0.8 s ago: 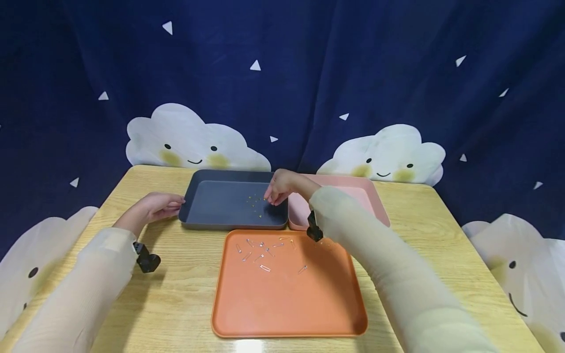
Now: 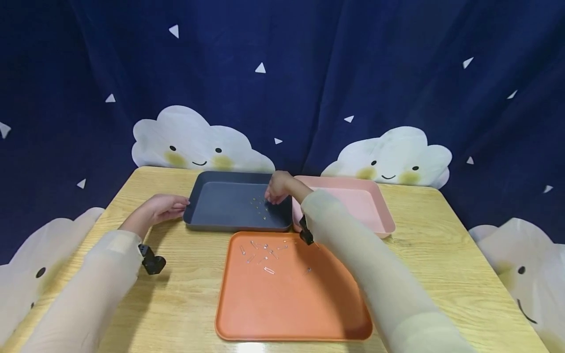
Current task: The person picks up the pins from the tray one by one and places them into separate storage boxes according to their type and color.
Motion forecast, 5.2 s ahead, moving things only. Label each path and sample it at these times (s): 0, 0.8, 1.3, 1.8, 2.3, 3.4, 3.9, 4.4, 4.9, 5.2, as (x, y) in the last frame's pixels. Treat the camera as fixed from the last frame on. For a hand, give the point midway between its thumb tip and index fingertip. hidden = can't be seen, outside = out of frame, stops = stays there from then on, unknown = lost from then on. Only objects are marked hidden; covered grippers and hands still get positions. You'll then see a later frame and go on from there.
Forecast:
gold safety pin: hidden hidden hidden hidden hidden (286, 255) (282, 252) (279, 242) (271, 233) (263, 224)
right hand: (269, 202) (290, 234) (301, 249) (298, 253) (300, 257) (291, 255) (288, 251) (284, 244) (273, 232) (265, 223)

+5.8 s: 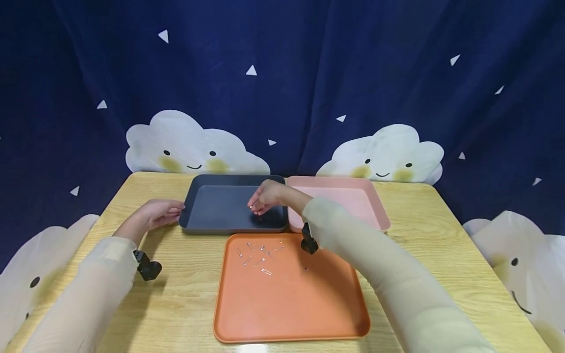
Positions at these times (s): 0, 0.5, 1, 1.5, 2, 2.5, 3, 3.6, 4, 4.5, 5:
gold safety pin: (252, 208) (245, 206) (240, 209) (248, 218) stops
right hand: (254, 209) (251, 206) (247, 207) (253, 210) (275, 226) (287, 252) (300, 260) (304, 259) (306, 257) (301, 257) (300, 253)

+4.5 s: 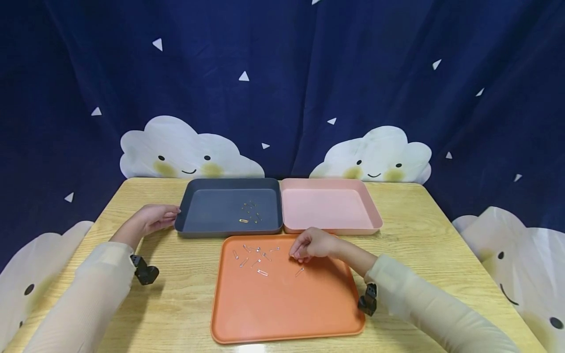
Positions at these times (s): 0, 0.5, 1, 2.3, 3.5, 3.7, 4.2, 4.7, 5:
gold safety pin: (290, 258) (288, 255) (282, 244) (260, 204) (253, 206) hidden hidden hidden hidden
right hand: (296, 257) (295, 253) (286, 243) (264, 204) (258, 201) (258, 201) (273, 222) (299, 239) (305, 247)

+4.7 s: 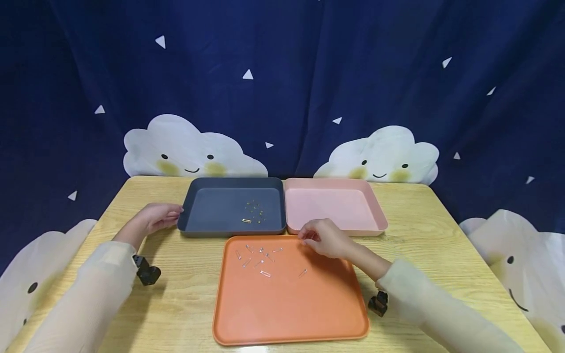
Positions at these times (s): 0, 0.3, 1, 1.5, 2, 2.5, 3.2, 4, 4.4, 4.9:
gold safety pin: hidden hidden hidden (302, 260) (297, 252) (296, 244) (282, 229) (266, 202) (260, 199) (261, 201)
right hand: (302, 240) (309, 248) (306, 259) (308, 260) (305, 250) (299, 244) (285, 229) (268, 203) stops

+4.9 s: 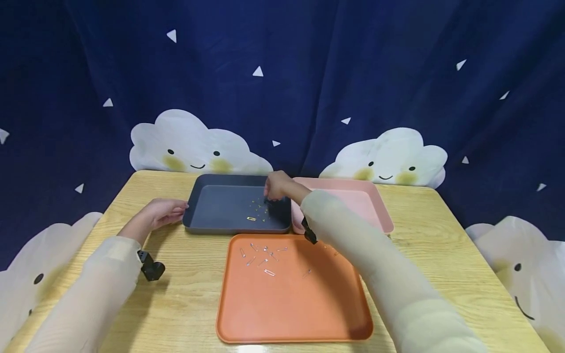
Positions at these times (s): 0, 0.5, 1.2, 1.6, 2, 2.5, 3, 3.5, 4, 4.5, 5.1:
gold safety pin: hidden hidden hidden hidden hidden hidden hidden (329, 259) (322, 258) (312, 248) (292, 226)
right hand: (271, 198) (284, 208) (327, 241) (339, 254) (341, 259) (335, 259) (337, 258) (337, 260) (326, 261) (316, 249) (294, 228)

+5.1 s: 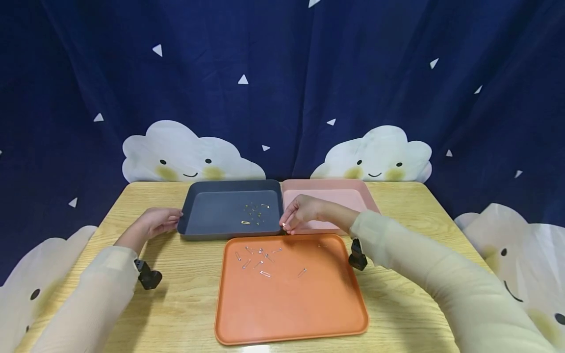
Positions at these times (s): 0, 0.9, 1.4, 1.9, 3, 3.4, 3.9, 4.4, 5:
gold safety pin: (285, 227) (257, 211) (244, 208) (231, 215) (234, 222) stops
right hand: (286, 228) (259, 212) (246, 208) (237, 212) (295, 235) (319, 245) (323, 251) stops

